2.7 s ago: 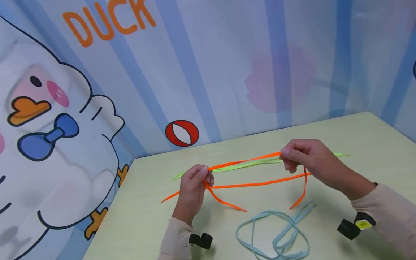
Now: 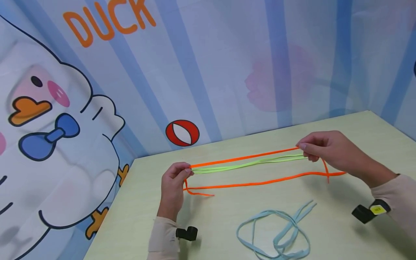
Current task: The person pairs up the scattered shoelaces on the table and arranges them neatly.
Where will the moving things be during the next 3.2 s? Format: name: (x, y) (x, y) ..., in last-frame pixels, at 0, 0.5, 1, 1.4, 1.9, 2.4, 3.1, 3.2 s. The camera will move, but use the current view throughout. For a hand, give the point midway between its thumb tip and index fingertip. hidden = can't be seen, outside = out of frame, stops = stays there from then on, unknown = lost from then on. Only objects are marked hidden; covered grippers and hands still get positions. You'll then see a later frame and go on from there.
orange shoelace: (246, 157) (245, 159) (245, 159) (245, 159) (246, 160) (248, 161) (250, 167) (250, 168)
left hand: (191, 163) (185, 164) (182, 164) (180, 165) (180, 166) (177, 167) (177, 170) (178, 171)
right hand: (291, 147) (292, 148) (293, 148) (296, 146) (299, 147) (305, 148) (313, 156) (314, 157)

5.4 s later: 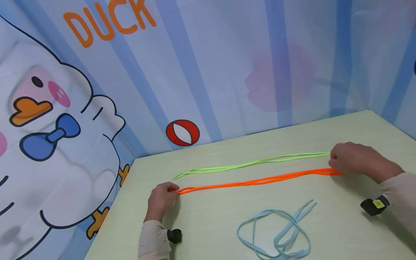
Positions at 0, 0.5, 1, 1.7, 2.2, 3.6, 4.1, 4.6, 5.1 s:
light blue shoelace: (269, 211) (269, 211) (269, 211) (269, 211) (269, 211) (269, 211) (267, 214) (266, 217) (267, 224)
light blue shoelace: (287, 217) (287, 217) (287, 217) (287, 217) (287, 217) (287, 217) (287, 217) (286, 225) (285, 232)
left hand: (180, 187) (180, 186) (184, 182) (203, 179) (225, 188) (242, 210) (245, 211) (246, 209) (252, 210)
right hand: (326, 162) (321, 167) (314, 162) (293, 166) (282, 177) (271, 189) (267, 203) (268, 212) (270, 216)

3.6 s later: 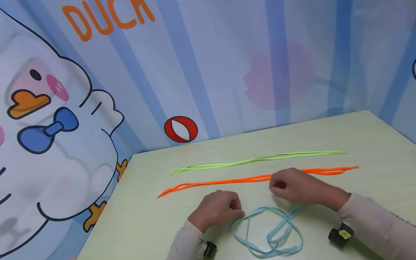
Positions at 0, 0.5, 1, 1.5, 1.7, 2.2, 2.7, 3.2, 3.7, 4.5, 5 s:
light blue shoelace: (264, 208) (263, 211) (261, 214) (262, 221) (262, 223) (262, 219) (261, 212) (261, 207) (261, 203) (259, 198) (255, 191)
light blue shoelace: (281, 214) (281, 214) (280, 222) (278, 229) (278, 230) (277, 228) (276, 225) (266, 235) stops
left hand: (238, 206) (241, 208) (241, 206) (247, 207) (250, 208) (253, 212) (245, 208) (249, 205) (247, 211) (228, 208) (211, 197)
right hand: (267, 187) (262, 200) (263, 209) (265, 214) (265, 216) (261, 210) (263, 205) (260, 198) (259, 196) (264, 188) (269, 181)

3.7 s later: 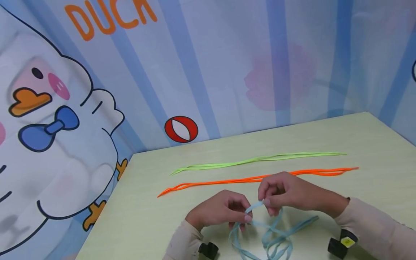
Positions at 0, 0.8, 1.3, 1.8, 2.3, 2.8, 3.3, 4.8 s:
light blue shoelace: (261, 203) (259, 198) (255, 191) (253, 184) (252, 180) stops
left hand: (247, 211) (229, 207) (211, 196) (198, 186) (190, 182) (185, 180) (183, 180) (180, 177)
right hand: (259, 196) (264, 188) (269, 181) (272, 177) (275, 172) (277, 169) (279, 167) (292, 172)

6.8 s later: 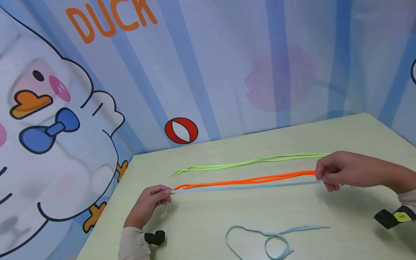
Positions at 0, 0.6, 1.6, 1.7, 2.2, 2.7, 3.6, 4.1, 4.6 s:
light blue shoelace: (249, 186) (249, 190) (250, 197) (250, 198) (253, 199) stops
left hand: (175, 186) (172, 188) (171, 192) (171, 193) (171, 195) (170, 196) (177, 183) (199, 185) (210, 191)
right hand: (313, 175) (313, 180) (321, 185) (322, 186) (327, 186) (327, 185) (304, 180) (290, 188) (277, 209)

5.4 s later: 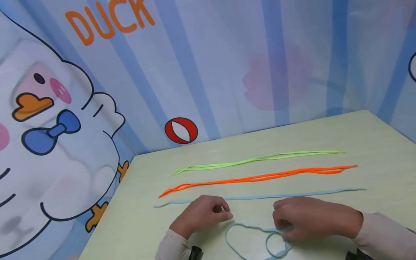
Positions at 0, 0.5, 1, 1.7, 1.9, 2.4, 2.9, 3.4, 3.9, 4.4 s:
light blue shoelace: (266, 230) (265, 227) (265, 227) (263, 226) (260, 225) (254, 220) (241, 229) (235, 207) (231, 193) (233, 189)
left hand: (228, 208) (232, 214) (231, 216) (226, 207) (222, 204) (220, 197) (211, 191) (202, 186) (193, 180) (188, 177)
right hand: (279, 223) (277, 223) (276, 221) (275, 218) (274, 216) (271, 210) (273, 208) (278, 205) (282, 199) (287, 189)

